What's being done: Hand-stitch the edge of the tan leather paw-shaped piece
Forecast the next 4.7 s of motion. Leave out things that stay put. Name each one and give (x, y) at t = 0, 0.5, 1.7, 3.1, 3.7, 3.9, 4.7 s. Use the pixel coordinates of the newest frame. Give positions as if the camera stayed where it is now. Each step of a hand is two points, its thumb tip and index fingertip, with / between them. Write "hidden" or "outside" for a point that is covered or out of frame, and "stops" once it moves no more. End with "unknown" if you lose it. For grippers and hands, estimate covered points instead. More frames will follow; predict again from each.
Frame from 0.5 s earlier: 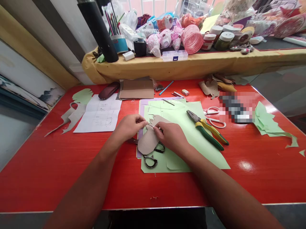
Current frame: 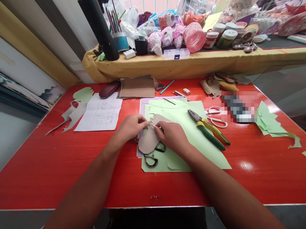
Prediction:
tan leather paw-shaped piece: (149, 138) (149, 138) (149, 137) (147, 134) (157, 144) (162, 142) (158, 135)
thin metal needle: (151, 125) (151, 125) (151, 123) (158, 122) (166, 112) (162, 117) (167, 111)
left hand: (148, 122)/(146, 125) (149, 123)/(147, 126) (148, 122)/(147, 123) (146, 114)/(142, 118) (162, 127)/(160, 129) (163, 127)/(161, 129) (156, 121)/(156, 124)
right hand: (156, 127)/(156, 130) (155, 127)/(157, 130) (157, 125)/(157, 130) (161, 123)/(163, 131) (169, 113)/(168, 121) (165, 118)/(164, 124) (171, 114)/(170, 119)

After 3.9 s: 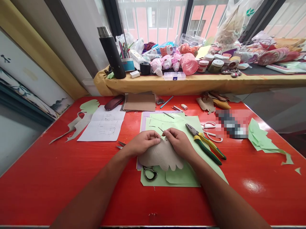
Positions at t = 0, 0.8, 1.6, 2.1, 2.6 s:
tan leather paw-shaped piece: (161, 155) (158, 147) (154, 148) stops
thin metal needle: (161, 130) (167, 125) (158, 137) (157, 137) (160, 138)
left hand: (162, 140)/(161, 142) (156, 134)/(155, 137) (154, 134)/(153, 136) stops
right hand: (164, 131)/(163, 137) (170, 128)/(169, 133) (161, 137)/(164, 145) (160, 138)/(162, 145) (160, 141)/(159, 139)

